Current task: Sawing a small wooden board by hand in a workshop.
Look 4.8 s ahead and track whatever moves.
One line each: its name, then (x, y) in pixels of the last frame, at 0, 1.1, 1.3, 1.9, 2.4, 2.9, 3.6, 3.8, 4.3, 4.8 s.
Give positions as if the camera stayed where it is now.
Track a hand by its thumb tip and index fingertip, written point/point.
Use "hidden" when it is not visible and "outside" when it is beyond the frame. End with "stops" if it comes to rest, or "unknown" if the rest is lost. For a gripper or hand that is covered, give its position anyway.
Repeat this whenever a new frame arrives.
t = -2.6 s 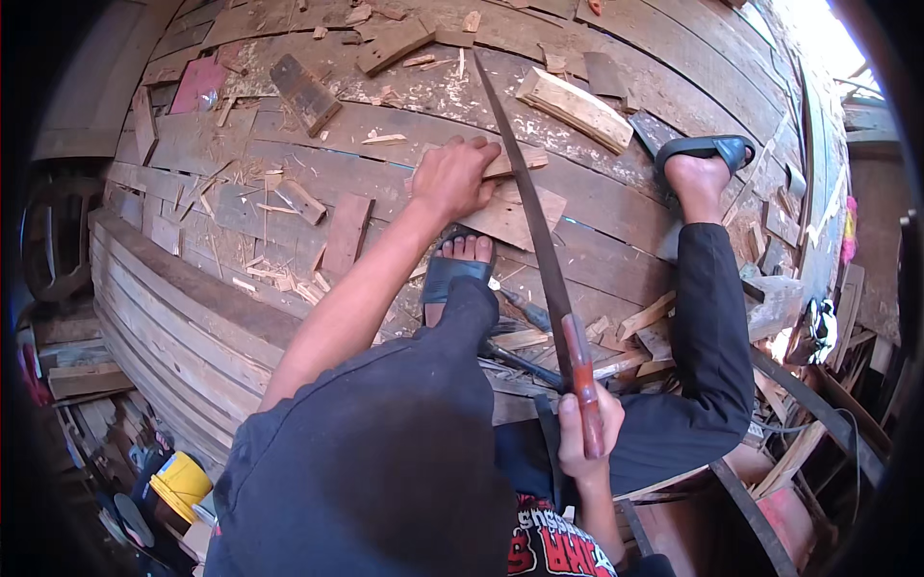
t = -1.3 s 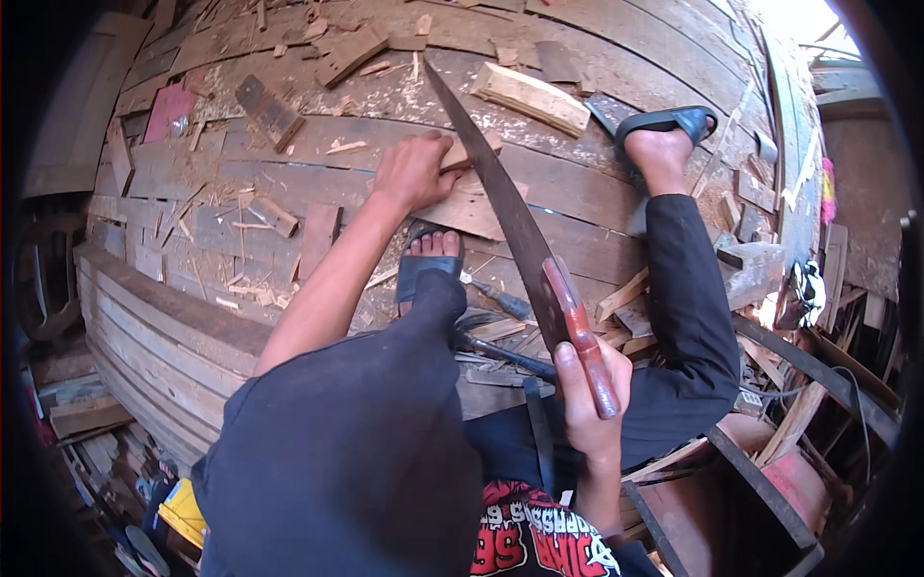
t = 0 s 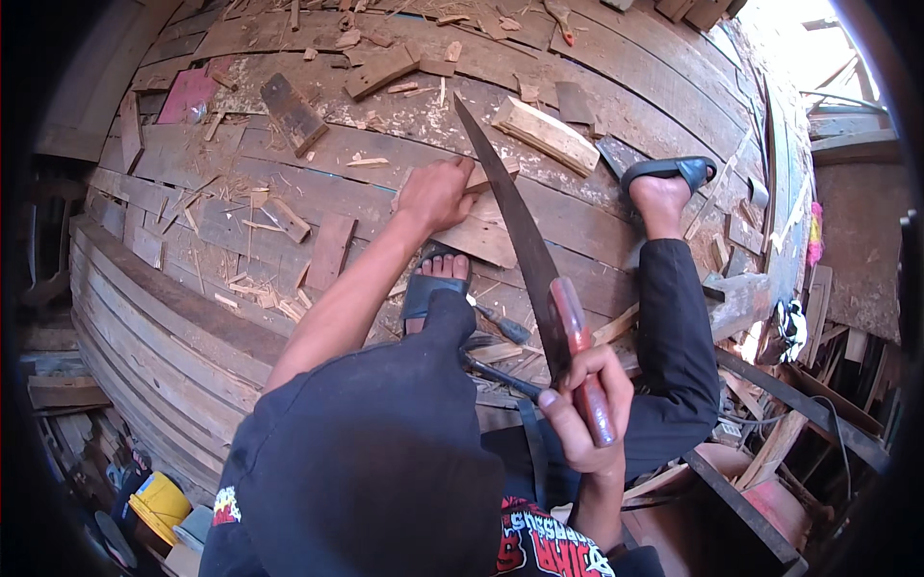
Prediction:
hand saw with red-brown handle: (536, 268) (516, 275) (517, 275) (519, 274) (509, 251) (499, 232) (509, 267) (491, 208) (494, 252) (472, 221)
small wooden block: (478, 177) (463, 189) (464, 187) (465, 187) (462, 187) (463, 184) (464, 192) (467, 193) (462, 188) (441, 202)
left hand: (464, 199)/(459, 177) (456, 204)/(448, 184) (456, 203)/(452, 180) (456, 205)/(455, 179) (453, 205)/(449, 182) (455, 206)/(450, 182) (453, 209)/(454, 188) (458, 209)/(458, 189) (462, 205)/(457, 185) (437, 215)/(437, 196)
right hand: (539, 399)/(567, 393) (522, 407)/(541, 401) unknown

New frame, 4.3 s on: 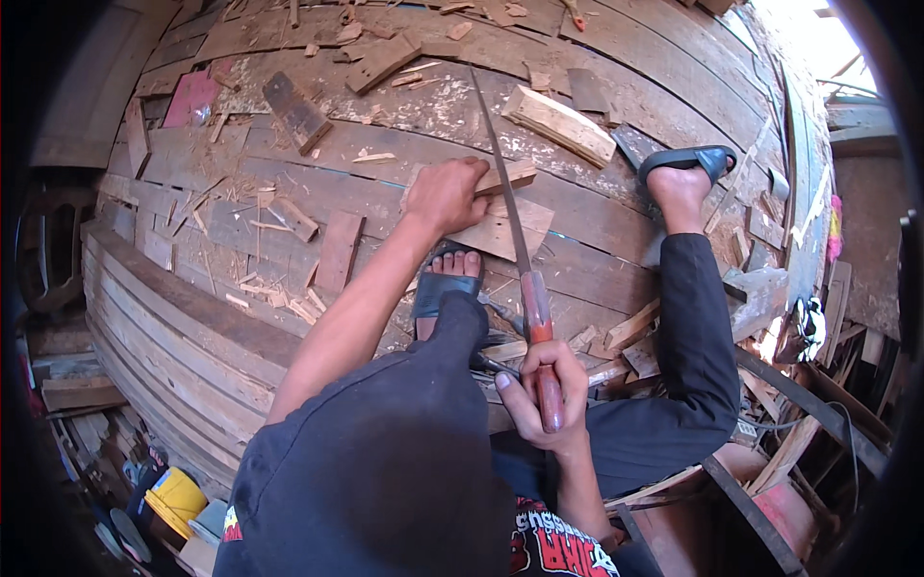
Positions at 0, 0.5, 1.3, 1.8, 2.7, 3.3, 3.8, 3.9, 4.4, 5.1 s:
hand saw with red-brown handle: (521, 251) (499, 218) (520, 189) (513, 182) (507, 187) (527, 259) (544, 274) (543, 272) (533, 256) (534, 273)
small wooden block: (491, 179) (469, 193) (495, 189) (496, 191) (487, 191) (493, 193) (513, 190) (512, 190) (505, 192) (496, 192)
left hand: (490, 197)/(485, 176) (464, 207)/(465, 186) (486, 205)/(488, 186) (483, 206)/(483, 189) (478, 207)/(473, 189) (485, 205)/(480, 188) (489, 205)/(487, 186) (501, 206)/(500, 187) (495, 208)/(492, 190) (483, 211)/(484, 193)
right hand: (504, 379)/(530, 372) (505, 337)/(529, 334) (516, 305)/(538, 304) (502, 300)/(527, 302) (492, 298)/(517, 300) (522, 384)/(546, 389) (514, 408)/(539, 414) (524, 395)/(549, 401) (518, 374)/(540, 381) (528, 399)/(553, 405)

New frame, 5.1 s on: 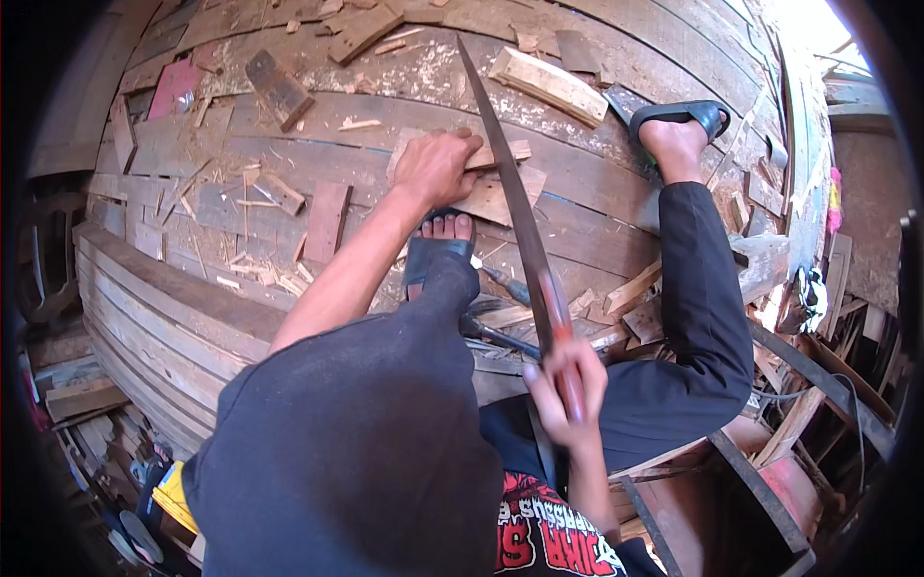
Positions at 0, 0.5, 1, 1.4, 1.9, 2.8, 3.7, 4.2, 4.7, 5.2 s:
hand saw with red-brown handle: (525, 231) (546, 262) (547, 261) (550, 273) (525, 239) (548, 270) (529, 247) (515, 212) (483, 226) (471, 202)
small wooden block: (484, 154) (498, 154) (496, 149) (500, 152) (477, 135) (505, 150) (487, 153) (490, 156) (449, 149) (440, 161)
left hand: (471, 174)/(472, 156) (486, 169)/(484, 151) (485, 168)/(483, 148) (484, 166)/(484, 146) (473, 155)/(468, 138) (481, 167)/(479, 147) (474, 170)/(474, 149) (474, 174)/(471, 154) (469, 167)/(463, 146) (478, 169)/(473, 150)
right hand: (526, 364)/(552, 369) (533, 370)/(556, 378) (530, 367)/(554, 373) (529, 387)/(552, 392) (512, 365)/(534, 372) (524, 401)/(549, 407) (514, 350)/(538, 356) (498, 338)/(525, 344) (510, 361)/(532, 366) (511, 323)/(536, 325)

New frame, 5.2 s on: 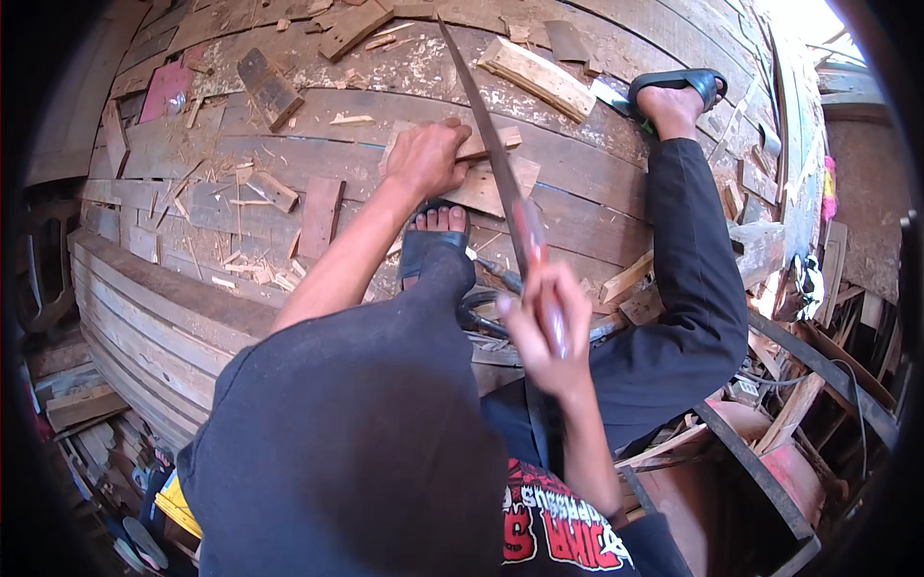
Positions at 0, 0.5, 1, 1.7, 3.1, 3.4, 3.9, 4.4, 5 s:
hand saw with red-brown handle: (508, 188) (550, 231) (546, 262) (511, 158) (538, 225) (556, 164) (589, 193) (671, 197) (637, 180)
small wooden block: (475, 144) (506, 142) (487, 128) (486, 140) (515, 146) (528, 143) (537, 163) (517, 168) (518, 145)
left hand: (513, 156)/(510, 136) (508, 159)/(507, 142) (489, 145)/(486, 127) (484, 154)/(481, 136) (500, 159)/(501, 139) (475, 161)/(477, 140) (480, 178)/(491, 158) (512, 193)/(504, 161) (513, 173)/(503, 122)
right hand: (537, 317)/(563, 321) (549, 378)/(574, 387) (540, 408)/(565, 415) (508, 280)/(532, 283) (512, 332)/(532, 339) (503, 276)/(527, 285) (526, 307)/(553, 293) (599, 303)/(624, 314) (559, 277)/(580, 260)

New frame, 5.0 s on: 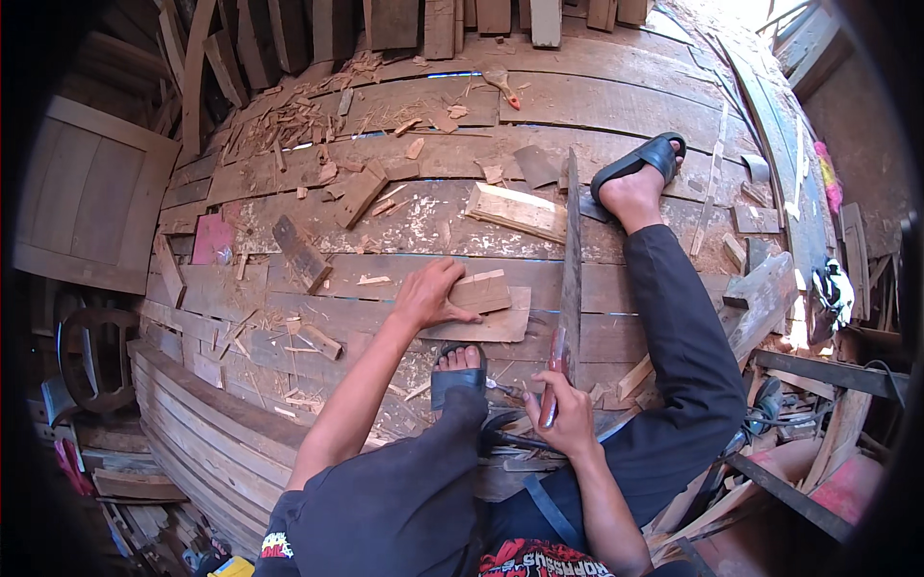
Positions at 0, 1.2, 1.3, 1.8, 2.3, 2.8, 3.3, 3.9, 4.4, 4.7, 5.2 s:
hand saw with red-brown handle: (570, 290) (543, 296) (559, 286) (590, 286) (574, 280) (584, 280) (568, 279) (561, 283) (471, 281) (454, 286) (458, 301)
small wooden block: (474, 294) (470, 288) (451, 279) (366, 276) (450, 288) (482, 275) (446, 270) (406, 268) (437, 272) stops
thin flat wooden board: (468, 317) (470, 320) (461, 307) (403, 278) (395, 288) stops
left hand: (477, 319)/(457, 279) (463, 344)/(460, 267) (450, 339)/(440, 262) (394, 273)/(345, 277) (451, 324)/(428, 268) (458, 313)/(475, 255) (465, 289)/(404, 272) (426, 292)/(390, 273) (450, 299)/(422, 259) (452, 305)/(421, 258) (444, 294)/(424, 257)
right hand: (529, 394)/(540, 376) (564, 404)/(577, 409) (570, 402)/(583, 405) (588, 389)/(595, 392) (592, 379)/(594, 385) (600, 372)/(602, 378) (572, 377)/(578, 383) (547, 388)/(567, 389) (492, 382)/(503, 388) (482, 378)/(492, 382) (483, 394)/(494, 400)

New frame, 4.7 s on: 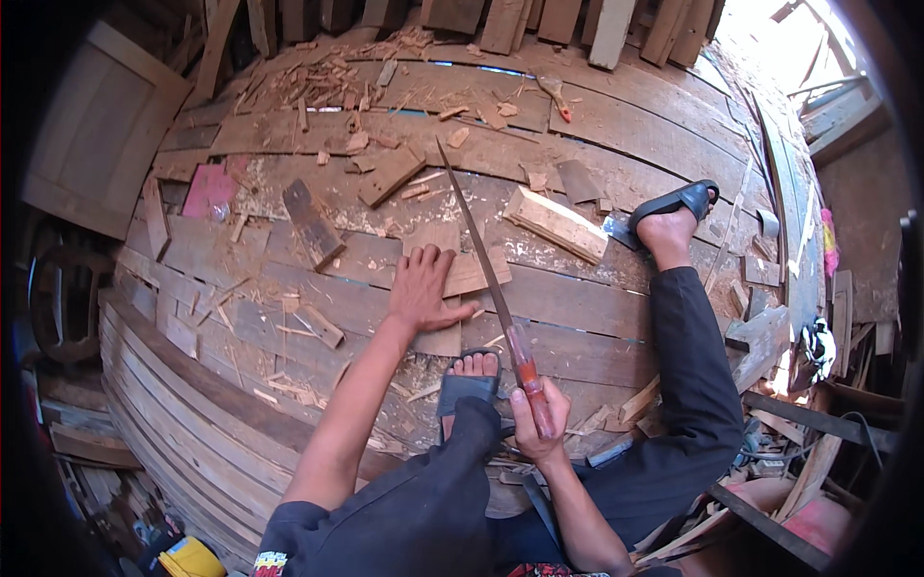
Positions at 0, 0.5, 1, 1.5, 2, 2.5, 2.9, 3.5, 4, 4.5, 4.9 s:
hand saw with red-brown handle: (495, 291) (496, 307) (487, 308) (495, 288) (513, 270) (606, 267) (664, 280) (590, 283) (530, 309) (534, 323) (536, 331)
small wooden block: (468, 273) (470, 273) (469, 276) (478, 291) (482, 282) (462, 287) (434, 276) (475, 286) (494, 294) (506, 296) (509, 292)
left hand: (474, 308)/(448, 254) (469, 295)/(453, 252) (466, 295)/(449, 257) (473, 312)/(460, 270) (485, 307)/(471, 259) (438, 312)/(428, 274) (379, 279)/(380, 293) (472, 326)/(455, 281) (482, 321)/(481, 279) (492, 323)/(482, 281) (494, 322)/(482, 289)
right hand: (514, 391)/(521, 396) (513, 407)/(522, 414) (501, 415)/(506, 418) (515, 386)/(519, 395) (540, 354)/(540, 365) (598, 361)/(593, 367) (623, 357)/(616, 364) (581, 400)/(592, 414) (535, 405)/(546, 417) (554, 423)/(566, 431) (558, 443)/(567, 444)

